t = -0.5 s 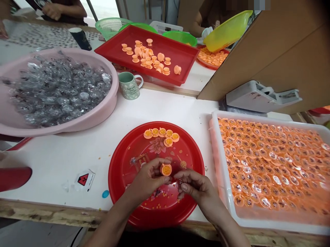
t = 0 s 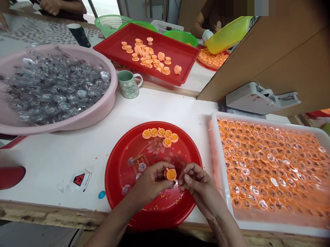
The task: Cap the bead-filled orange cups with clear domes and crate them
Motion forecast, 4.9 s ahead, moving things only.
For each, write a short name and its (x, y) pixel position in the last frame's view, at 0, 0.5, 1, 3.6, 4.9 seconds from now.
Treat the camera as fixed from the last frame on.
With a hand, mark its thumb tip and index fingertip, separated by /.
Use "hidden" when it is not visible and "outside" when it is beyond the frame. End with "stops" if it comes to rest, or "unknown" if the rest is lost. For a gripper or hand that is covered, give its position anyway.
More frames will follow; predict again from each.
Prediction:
orange toy cup: (171, 174) (171, 173) (175, 178) (256, 165) hidden
orange toy cup: (146, 134) (146, 134) (146, 134) (144, 145) (159, 172)
clear plastic dome: (181, 180) (182, 176) (176, 178) (257, 163) hidden
left hand: (176, 183)/(178, 171) (177, 180)/(177, 170) (180, 188)/(186, 175) (152, 148)/(147, 146) (165, 180)/(166, 166)
right hand: (184, 177)/(185, 174) (186, 173)/(185, 168) (179, 180)/(178, 176) (255, 162)/(256, 165) (174, 194)/(176, 193)

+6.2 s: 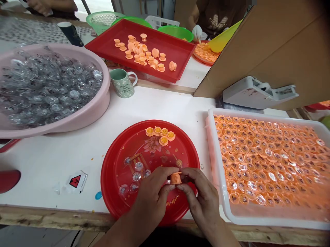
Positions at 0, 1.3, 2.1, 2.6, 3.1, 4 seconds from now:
orange toy cup: (176, 178) (257, 158) hidden hidden hidden hidden
orange toy cup: (150, 132) (141, 143) (136, 166) (150, 170) (166, 176) (168, 176)
clear plastic dome: (176, 174) (257, 156) hidden hidden hidden hidden
clear plastic dome: hidden hidden hidden (164, 188) (174, 184) (167, 175)
left hand: (171, 182)/(180, 173) (147, 148)/(143, 144) (140, 168)/(140, 160) (155, 174)/(155, 164) (171, 187)/(172, 173) (166, 170)/(170, 171)
right hand: (185, 183)/(182, 174) (260, 158)/(262, 164) (160, 181)/(150, 176) (166, 183)/(166, 181) (172, 182)/(171, 182) (170, 181)/(167, 181)

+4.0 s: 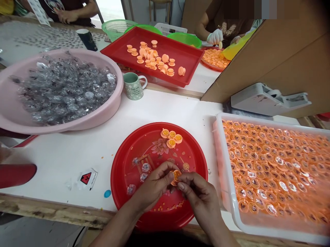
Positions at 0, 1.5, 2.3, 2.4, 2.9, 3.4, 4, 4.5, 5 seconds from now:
orange toy cup: (176, 178) (181, 181) (181, 179) (180, 180) (182, 180) (182, 184) (183, 183) (181, 178) (181, 177)
clear plastic dome: (177, 177) (181, 180) (181, 179) (181, 179) (183, 180) (182, 183) (183, 183) (181, 175) (181, 174)
left hand: (177, 172)/(180, 173) (182, 185)/(190, 177) (182, 183)/(188, 176) (183, 183)/(188, 177) (181, 177)/(188, 175) (181, 176)/(189, 174) (181, 176)/(187, 172) (181, 181)/(187, 173) (176, 182)/(186, 171)
right hand: (180, 183)/(177, 182) (190, 186)/(186, 185) (191, 184)/(186, 183) (192, 184)/(188, 184) (190, 181)/(187, 181) (186, 181)/(186, 184) (186, 180)/(186, 184) (188, 184)/(186, 184) (186, 183)/(183, 174)

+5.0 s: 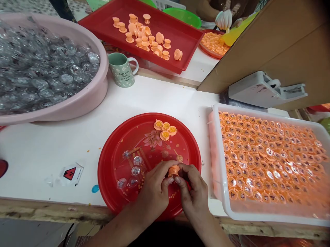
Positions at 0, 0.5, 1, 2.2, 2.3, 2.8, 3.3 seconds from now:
orange toy cup: (174, 171) (173, 167) (174, 171) (178, 177) (177, 176) (174, 177) (181, 176)
clear plastic dome: (174, 167) (173, 166) (175, 167) (180, 172) (179, 172) (176, 172) (182, 171)
left hand: (168, 175)/(179, 164) (173, 163)/(175, 163) (175, 174)/(175, 167) (180, 182)/(185, 170) (181, 185)/(184, 171) (181, 184)/(182, 172) (179, 178)/(183, 171)
right hand: (179, 176)/(176, 168) (180, 174)/(178, 174) (178, 178)/(183, 184) (188, 194)/(181, 189) (187, 193)/(180, 192) (188, 182)/(185, 180) (184, 183)/(184, 172)

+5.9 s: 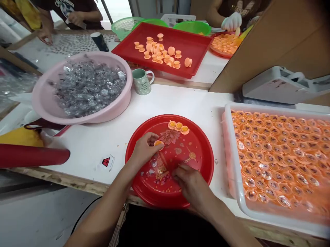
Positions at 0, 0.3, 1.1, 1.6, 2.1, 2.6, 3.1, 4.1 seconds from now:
orange toy cup: (159, 144) (144, 151) (151, 164) (139, 156) (140, 155) (154, 159) (169, 159) (181, 164)
clear plastic dome: hidden (152, 169) (159, 186) (155, 182) (152, 184) (166, 171) (181, 166) (181, 160)
left hand: (164, 144)/(162, 140) (155, 147)/(154, 145) (151, 151)/(164, 153) (143, 150)/(147, 144) (144, 150)/(147, 145) (158, 153)/(160, 150) (172, 154)/(176, 152) (182, 169)/(184, 166)
right hand: (179, 176)/(172, 181) (157, 179)/(153, 187) (171, 160)/(168, 160) (166, 187)/(154, 184) (166, 191)/(154, 194) (177, 180)/(166, 172) (182, 166)/(181, 161) (190, 171)/(188, 171)

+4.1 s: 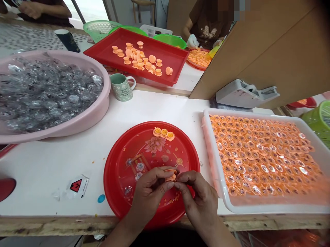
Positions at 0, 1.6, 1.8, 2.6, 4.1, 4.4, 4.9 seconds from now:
orange toy cup: (157, 132) (159, 133) (144, 140) (152, 169) (173, 175) (172, 170) (175, 178)
clear plastic dome: hidden hidden hidden (171, 175) (174, 174) (172, 169) (175, 176)
left hand: (172, 181)/(173, 177) (165, 136)/(163, 135) (149, 141)/(147, 139) (152, 176)/(152, 166) (174, 182)/(178, 165) (175, 176)/(175, 165) (176, 180)/(181, 169)

